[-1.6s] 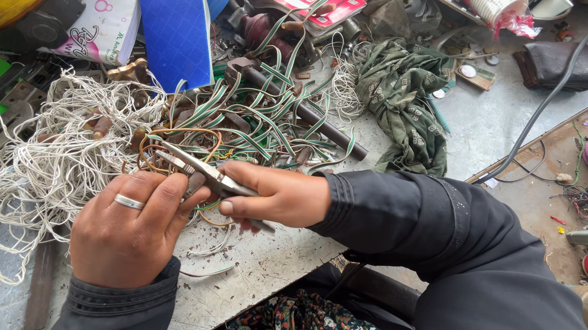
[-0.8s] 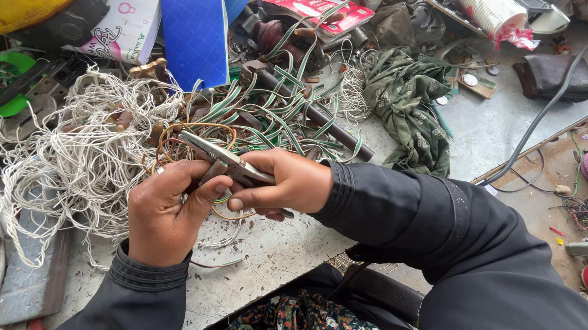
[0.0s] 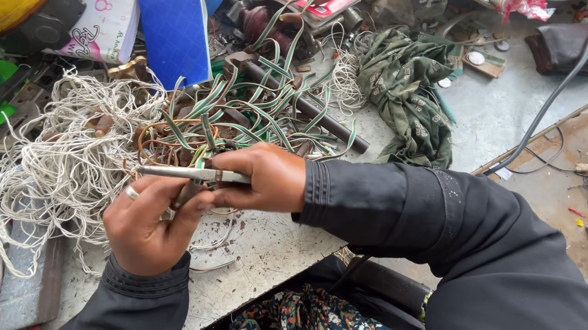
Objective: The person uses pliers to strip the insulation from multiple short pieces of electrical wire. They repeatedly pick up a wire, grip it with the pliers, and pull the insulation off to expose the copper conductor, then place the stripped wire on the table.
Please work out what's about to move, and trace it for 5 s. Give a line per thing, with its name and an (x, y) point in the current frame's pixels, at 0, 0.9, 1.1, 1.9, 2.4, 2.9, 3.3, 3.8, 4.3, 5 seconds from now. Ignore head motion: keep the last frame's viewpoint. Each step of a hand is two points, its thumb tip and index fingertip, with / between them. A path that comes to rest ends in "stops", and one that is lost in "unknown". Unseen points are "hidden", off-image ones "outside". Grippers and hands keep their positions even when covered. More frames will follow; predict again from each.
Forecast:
metal long-nose pliers: (210, 175) (315, 18) (292, 43) (261, 82) (256, 150) (243, 112) (213, 167) (216, 166) (218, 160) (220, 160)
brown connector with green-white wire: hidden hidden hidden hidden hidden (93, 116) (118, 138) (126, 139) (135, 145) (186, 164)
looped orange wire: (170, 139) (216, 146) (210, 149) (215, 169) (192, 133) (202, 201) stops
left hand: (209, 192)/(193, 177) (108, 131)/(8, 98) (155, 149)/(118, 112) (197, 159)/(209, 137) (223, 137)/(198, 100) (121, 123)/(85, 113) (138, 141)/(118, 111) (134, 145)/(129, 120) (148, 152)/(125, 129) (199, 170)/(181, 158)
right hand: (215, 204)/(215, 182) (288, 55)/outside (274, 67)/(260, 24) (246, 104)/(228, 88) (233, 163)/(198, 144) (240, 138)/(215, 108) (223, 195)/(190, 163) (223, 192)/(192, 160) (226, 188)/(208, 178) (222, 187)/(206, 162)

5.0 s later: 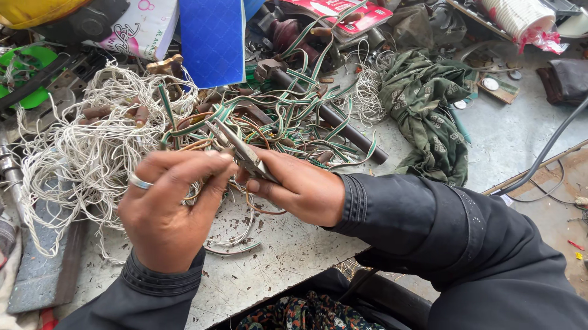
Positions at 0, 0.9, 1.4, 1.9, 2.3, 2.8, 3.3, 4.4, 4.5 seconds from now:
brown connector with green-white wire: (223, 160) (235, 168) (232, 163) (234, 169) (208, 151) (188, 142) (205, 145) (230, 161) (228, 170)
left hand: (233, 167)/(221, 154) (259, 182)/(223, 163) (236, 168)/(234, 179) (233, 163)/(236, 164) (202, 157)/(218, 170) (199, 155)/(198, 138) (204, 157)/(192, 145) (237, 175)/(219, 161) (244, 182)/(218, 173)
right hand: (249, 186)/(234, 161) (253, 186)/(255, 157) (247, 198)/(243, 171) (250, 186)/(250, 158) (251, 189)/(253, 184) (267, 197)/(223, 169) (269, 198)/(231, 169) (253, 183)/(246, 159) (250, 185)/(245, 157)

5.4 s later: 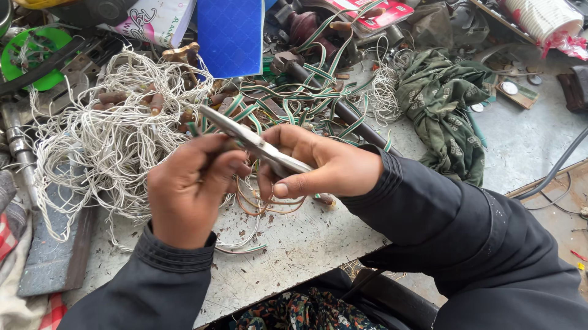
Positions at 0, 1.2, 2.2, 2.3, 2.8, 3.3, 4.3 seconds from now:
metal long-nose pliers: (262, 148) (250, 151) (284, 130) (285, 120) (267, 135) (265, 148) (310, 151)
brown connector with green-white wire: (225, 151) (225, 151) (243, 175) (240, 173) (233, 159) (225, 152) (232, 155)
left hand: (239, 155)/(234, 139) (235, 161)/(216, 142) (240, 183)/(254, 179) (239, 182)/(252, 171) (235, 174)/(237, 144) (213, 158)/(232, 144) (240, 170)/(219, 145)
right hand: (277, 189)/(253, 155) (270, 179)/(245, 155) (285, 175)/(280, 182) (288, 156)/(271, 166) (273, 165)/(248, 146) (269, 175)/(247, 152) (305, 172)/(266, 154)

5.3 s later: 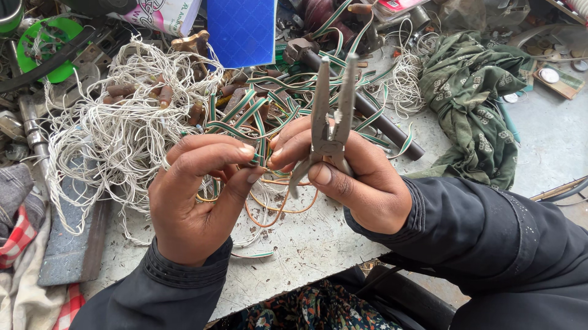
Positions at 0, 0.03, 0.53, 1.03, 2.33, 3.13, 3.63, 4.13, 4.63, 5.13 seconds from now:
metal long-nose pliers: (328, 147) (327, 146) (347, 94) (349, 68) (288, 139) (287, 148) (274, 171) (267, 164) (271, 166) (281, 158)
brown connector with green-white wire: hidden hidden hidden (241, 146) (239, 119) (218, 124) (200, 136) (199, 124) (205, 130) (254, 152)
left hand: (255, 168)/(240, 155) (255, 168)/(238, 154) (145, 111)/(131, 87) (254, 166)/(243, 113) (246, 146)/(235, 134) (227, 133)/(223, 114) (225, 144)/(216, 130) (207, 132)/(188, 115) (216, 142)/(194, 128) (261, 168)/(263, 150)
right hand: (318, 171)/(289, 161) (317, 170)/(289, 161) (343, 122)/(306, 113) (346, 89)/(307, 88) (284, 164)/(256, 140) (285, 169)/(253, 131) (279, 193)/(250, 155) (275, 191)/(265, 175) (276, 192)/(264, 162) (278, 181)/(268, 158)

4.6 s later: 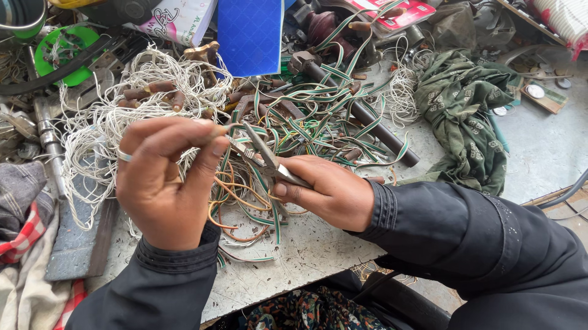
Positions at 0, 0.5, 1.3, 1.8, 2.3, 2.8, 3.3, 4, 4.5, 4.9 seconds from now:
metal long-nose pliers: (273, 169) (283, 162) (291, 152) (293, 153) (290, 153) (309, 126) (278, 157) (280, 160) (279, 157) (287, 155)
brown connector with green-white wire: (214, 132) (259, 154) (269, 163) (268, 158) (266, 154) (245, 136) (213, 122) (255, 155) (261, 161) (264, 162)
looped orange wire: (241, 204) (241, 204) (283, 228) (303, 236) (323, 224) (325, 188) (290, 228) stops
left hand: (224, 143)/(205, 129) (265, 169)/(268, 151) (275, 168)/(258, 152) (279, 166)/(266, 157) (271, 161)/(273, 163) (241, 145)/(252, 140) (212, 129)/(218, 126) (262, 163)/(252, 148) (269, 171)/(255, 158) (278, 177)/(252, 159)
right hand: (278, 194)/(266, 165) (280, 183)/(271, 161) (287, 178)/(278, 151) (282, 182)/(285, 159) (282, 190)/(278, 175) (303, 160)/(299, 163) (280, 180)/(263, 171) (278, 184)/(264, 155) (280, 184)/(269, 154) (279, 182)/(277, 151)

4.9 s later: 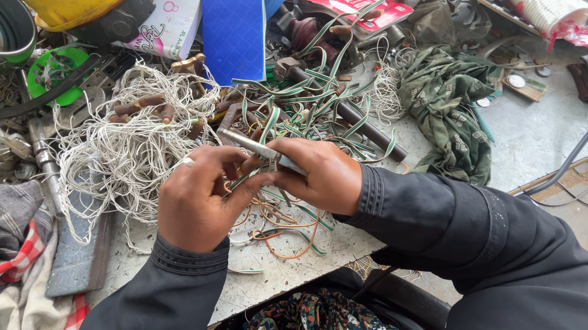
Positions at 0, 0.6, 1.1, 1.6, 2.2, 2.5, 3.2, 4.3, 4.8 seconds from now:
metal long-nose pliers: (274, 157) (273, 158) (273, 151) (264, 164) (273, 151) (283, 150) (330, 74) (277, 153) (279, 158)
brown connector with green-white wire: (251, 165) (252, 159) (251, 156) (258, 184) (259, 160) (260, 158) hidden hidden hidden
left hand: (266, 179)/(239, 163) (257, 171)/(245, 161) (257, 165)/(235, 155) (244, 174)/(266, 205) (265, 170)/(260, 168) (261, 170)/(259, 160) (209, 133)/(193, 108) (260, 148)/(251, 132) (229, 143)/(221, 126)
right hand: (268, 183)/(265, 153) (271, 184)/(268, 182) (273, 174)/(263, 155) (284, 177)/(268, 152) (274, 168)/(267, 149) (274, 179)/(270, 168) (325, 80)/(292, 70) (274, 161)/(260, 181) (275, 168)/(261, 181)

